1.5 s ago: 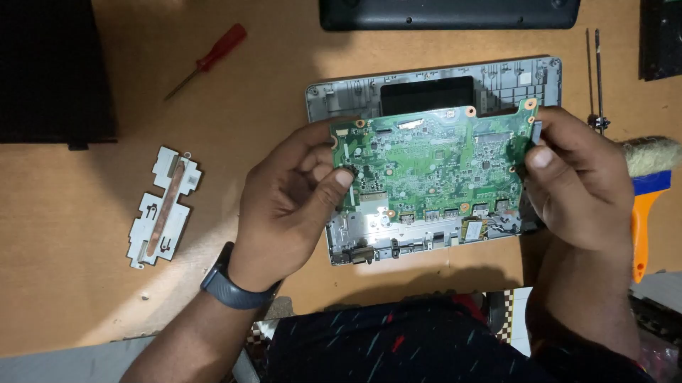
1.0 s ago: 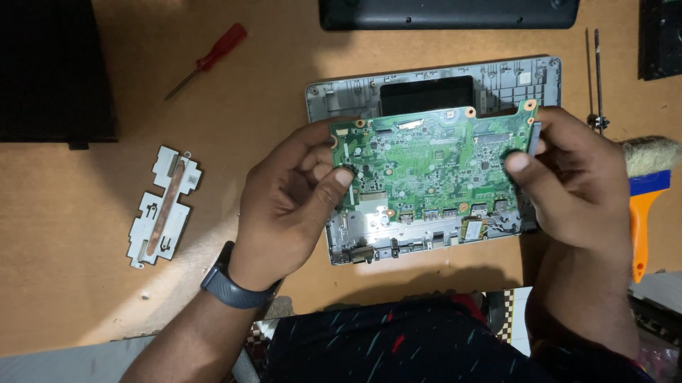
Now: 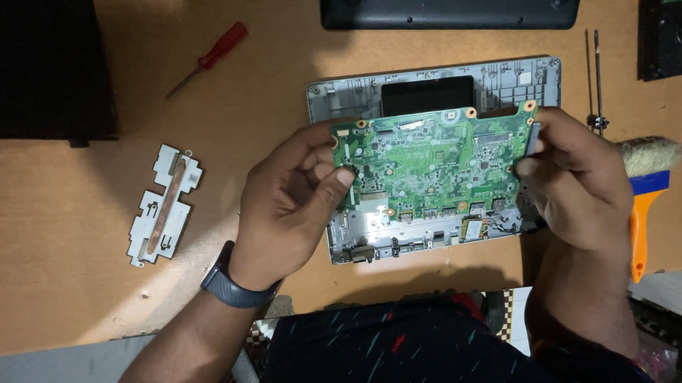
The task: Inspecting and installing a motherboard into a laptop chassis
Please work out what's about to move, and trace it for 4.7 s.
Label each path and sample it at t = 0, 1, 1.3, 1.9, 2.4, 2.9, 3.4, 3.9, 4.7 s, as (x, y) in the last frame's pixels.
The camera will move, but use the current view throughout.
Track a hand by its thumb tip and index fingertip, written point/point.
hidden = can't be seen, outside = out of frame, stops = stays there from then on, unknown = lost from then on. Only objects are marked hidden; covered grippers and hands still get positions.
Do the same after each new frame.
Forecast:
right hand: (525, 164)/(509, 128) (503, 167)/(500, 146) (494, 165)/(499, 131) (493, 168)/(499, 129) (492, 172)/(497, 135) (492, 174)/(497, 132) (494, 174)/(501, 146) (502, 179)/(510, 164) (498, 171)/(502, 155)

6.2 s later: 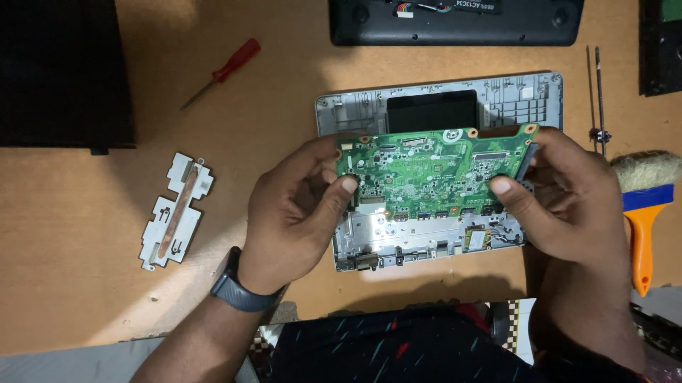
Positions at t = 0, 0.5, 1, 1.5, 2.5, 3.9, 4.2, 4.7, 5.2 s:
green laptop motherboard: (437, 174) (438, 176) (438, 175) (437, 177) (438, 175) (436, 176) (437, 176) (448, 179) (453, 180)
left hand: (349, 182)/(343, 149) (349, 180)/(344, 156) (349, 181)/(347, 152) (347, 177)/(348, 147) (347, 179)/(343, 146) (350, 180)/(344, 147) (349, 179)/(343, 149) (360, 188)/(364, 156) (366, 196)/(373, 150)
right hand: (496, 182)/(506, 165) (496, 186)/(497, 152) (497, 187)/(504, 173) (492, 192)/(524, 187) (493, 188)/(500, 161) (508, 193)/(511, 179) (510, 178)/(535, 198) (515, 163)/(537, 189) (505, 167)/(513, 160)

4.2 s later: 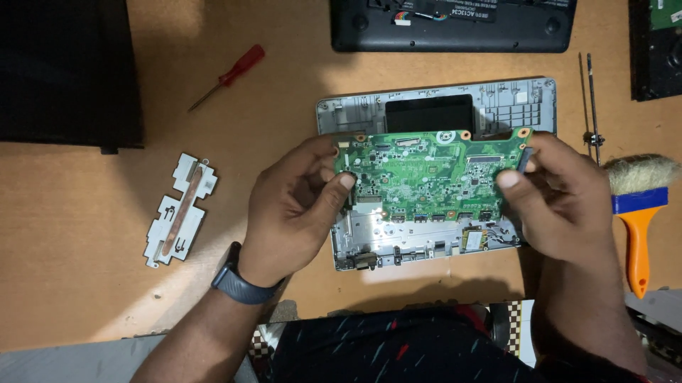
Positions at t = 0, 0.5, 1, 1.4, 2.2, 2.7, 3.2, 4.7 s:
green laptop motherboard: (432, 177) (441, 179) stops
left hand: (347, 178)/(341, 150) (357, 187)/(361, 157) (363, 194)/(370, 151) (363, 197)/(363, 160) (363, 195)/(368, 157) (361, 196)/(362, 161) (360, 193)/(362, 167) (359, 190)/(362, 165)
right hand: (502, 178)/(526, 197) (506, 164)/(527, 189) (497, 168)/(505, 162) (486, 171)/(498, 126) (487, 174)/(511, 105) (495, 181)/(504, 113) (497, 188)/(509, 113) (496, 182)/(505, 117)

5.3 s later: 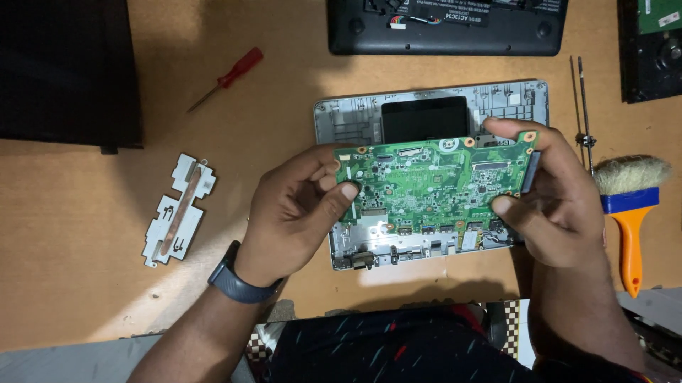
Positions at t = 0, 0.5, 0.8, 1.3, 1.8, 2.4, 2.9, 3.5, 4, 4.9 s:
left hand: (354, 185)/(353, 178) (367, 187)/(357, 138) (364, 184)/(354, 142) (357, 181)/(352, 142) (357, 183)/(352, 144) (356, 186)/(353, 144) (356, 184)/(353, 148) (357, 184)/(356, 148) stops
right hand: (497, 199)/(497, 130) (481, 205)/(485, 136) (480, 203)/(483, 136) (477, 206)/(478, 138) (479, 210)/(478, 144) (491, 231)/(478, 152) (485, 221)/(476, 146) (486, 219)/(476, 144) (475, 211)/(476, 139) (478, 198)/(476, 138)

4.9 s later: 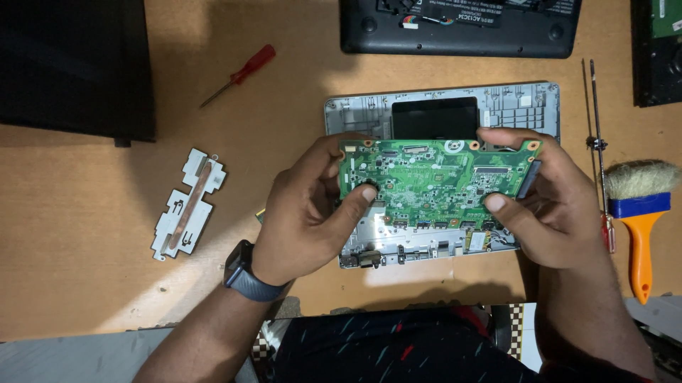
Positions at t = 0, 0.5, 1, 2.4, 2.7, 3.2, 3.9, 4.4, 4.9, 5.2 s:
left hand: (373, 185)/(371, 143) (374, 185)/(371, 144) (373, 185)/(372, 146) (369, 185)/(365, 127) (370, 184)/(366, 126) (369, 181)/(368, 129) (371, 189)/(370, 130) (369, 190)/(371, 131) (371, 198)/(379, 134) (377, 199)/(381, 135)
right hand: (489, 198)/(488, 138) (489, 199)/(487, 138) (488, 199)/(485, 141) (486, 198)/(480, 144) (484, 200)/(479, 144) (489, 193)/(483, 141) (491, 194)/(483, 140) (491, 193)/(487, 139) (501, 180)/(494, 136) (498, 180)/(494, 138)

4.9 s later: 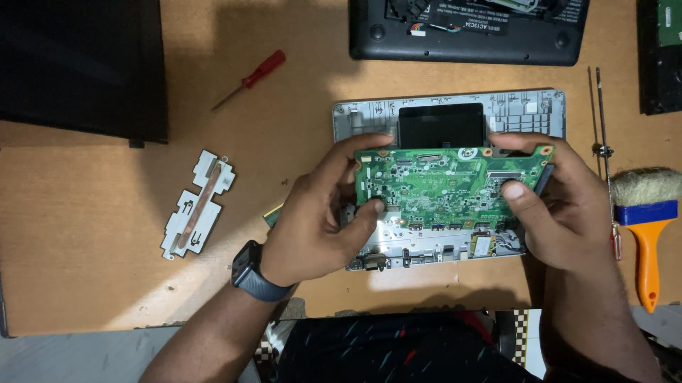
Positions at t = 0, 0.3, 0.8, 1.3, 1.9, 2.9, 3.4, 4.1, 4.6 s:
left hand: (379, 202)/(387, 140) (384, 203)/(389, 141) (374, 199)/(385, 139) (381, 197)/(384, 141) (377, 197)/(383, 141) (378, 193)/(379, 140) (372, 189)/(379, 143) stops
right hand: (507, 186)/(500, 143) (504, 186)/(500, 145) (491, 200)/(498, 143) (491, 204)/(496, 143) (497, 205)/(496, 150) (492, 207)/(489, 153) (491, 206)/(487, 151) (499, 211)/(499, 151) (501, 209)/(496, 149)

